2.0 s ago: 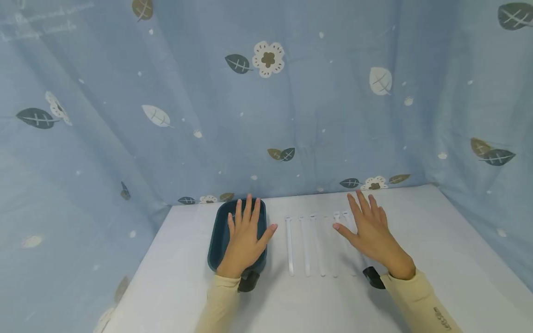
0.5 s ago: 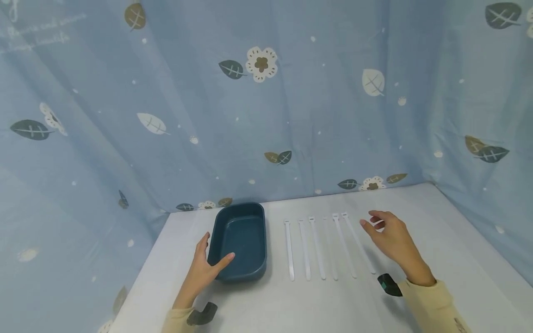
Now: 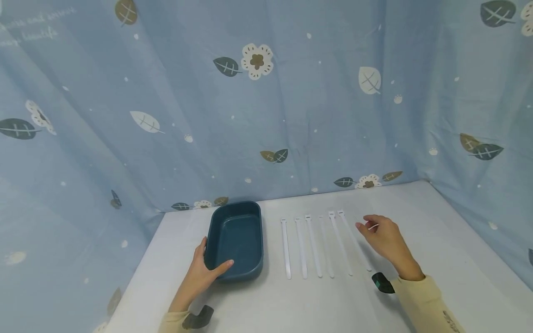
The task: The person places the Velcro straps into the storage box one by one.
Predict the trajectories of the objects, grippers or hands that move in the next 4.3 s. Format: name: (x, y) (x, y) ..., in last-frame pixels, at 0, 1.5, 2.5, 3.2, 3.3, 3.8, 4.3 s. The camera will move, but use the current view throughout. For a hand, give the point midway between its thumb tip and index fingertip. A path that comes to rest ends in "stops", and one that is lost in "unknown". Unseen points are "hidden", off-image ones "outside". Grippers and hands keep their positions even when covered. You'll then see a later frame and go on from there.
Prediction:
right hand: (360, 225) (360, 244) (359, 250) (360, 247) (360, 247) (359, 243) (352, 237)

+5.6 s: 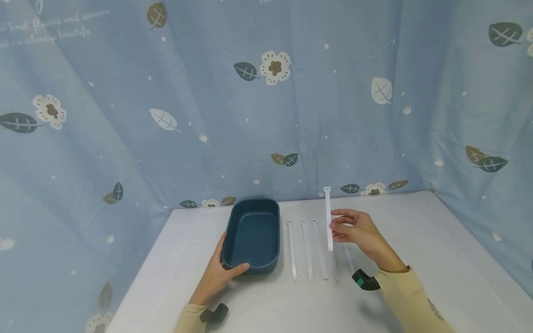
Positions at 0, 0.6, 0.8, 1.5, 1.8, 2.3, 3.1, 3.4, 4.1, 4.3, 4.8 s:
white Velcro strap: (329, 219) (310, 216) (305, 217) (285, 218) (276, 218) (267, 219) (253, 224) (249, 227) (244, 231) stops
right hand: (330, 221) (312, 218) (306, 218) (286, 220) (276, 220) (266, 221) (251, 226) (247, 228) (242, 233) stops

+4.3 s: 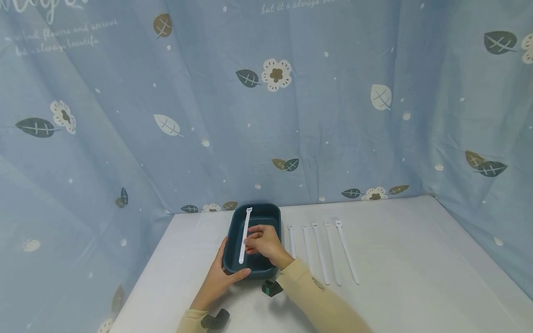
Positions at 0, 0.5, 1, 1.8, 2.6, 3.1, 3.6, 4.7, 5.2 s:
right hand: (243, 238) (243, 239) (242, 241) (241, 244) (240, 247) (240, 247) (240, 249) (244, 232) (252, 226)

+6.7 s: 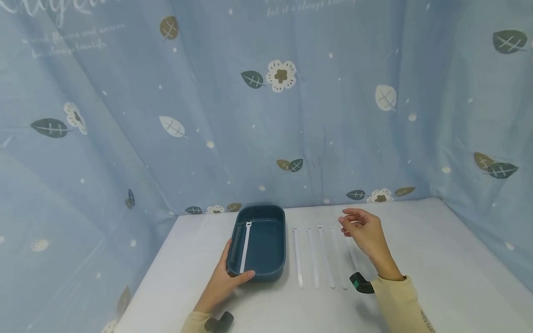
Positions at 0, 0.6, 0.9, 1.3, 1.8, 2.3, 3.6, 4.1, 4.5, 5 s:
right hand: (340, 217) (348, 228) (350, 232) (354, 238) (354, 243) (354, 246) (357, 249) (361, 251) (360, 253) (353, 248)

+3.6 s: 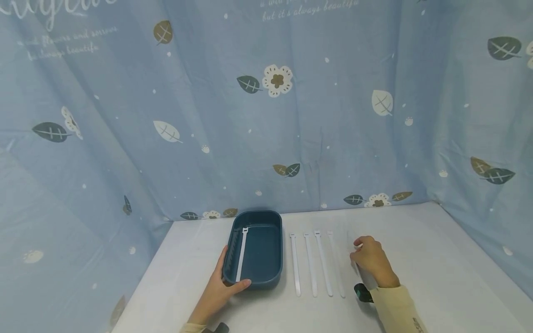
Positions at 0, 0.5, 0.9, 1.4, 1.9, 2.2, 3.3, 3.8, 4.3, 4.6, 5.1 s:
white Velcro strap: (356, 262) (357, 262) (358, 262) (351, 263) (345, 258) (342, 256) (330, 250) (316, 242) (305, 237) (299, 236) (286, 236)
right hand: (355, 254) (358, 257) (358, 259) (351, 254) (346, 249) (343, 248) (331, 242) (318, 234) (306, 229) (300, 228) (288, 229)

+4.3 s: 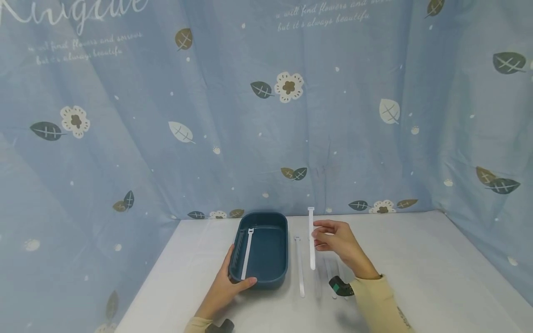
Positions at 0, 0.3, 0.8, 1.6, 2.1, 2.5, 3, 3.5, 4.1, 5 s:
white Velcro strap: (311, 239) (305, 237) (293, 236) (277, 238) (270, 239) (265, 242) (259, 244) (257, 246) (254, 247) (252, 251)
right hand: (313, 231) (306, 230) (295, 229) (278, 232) (270, 233) (264, 235) (259, 238) (256, 240) (254, 242) (251, 247)

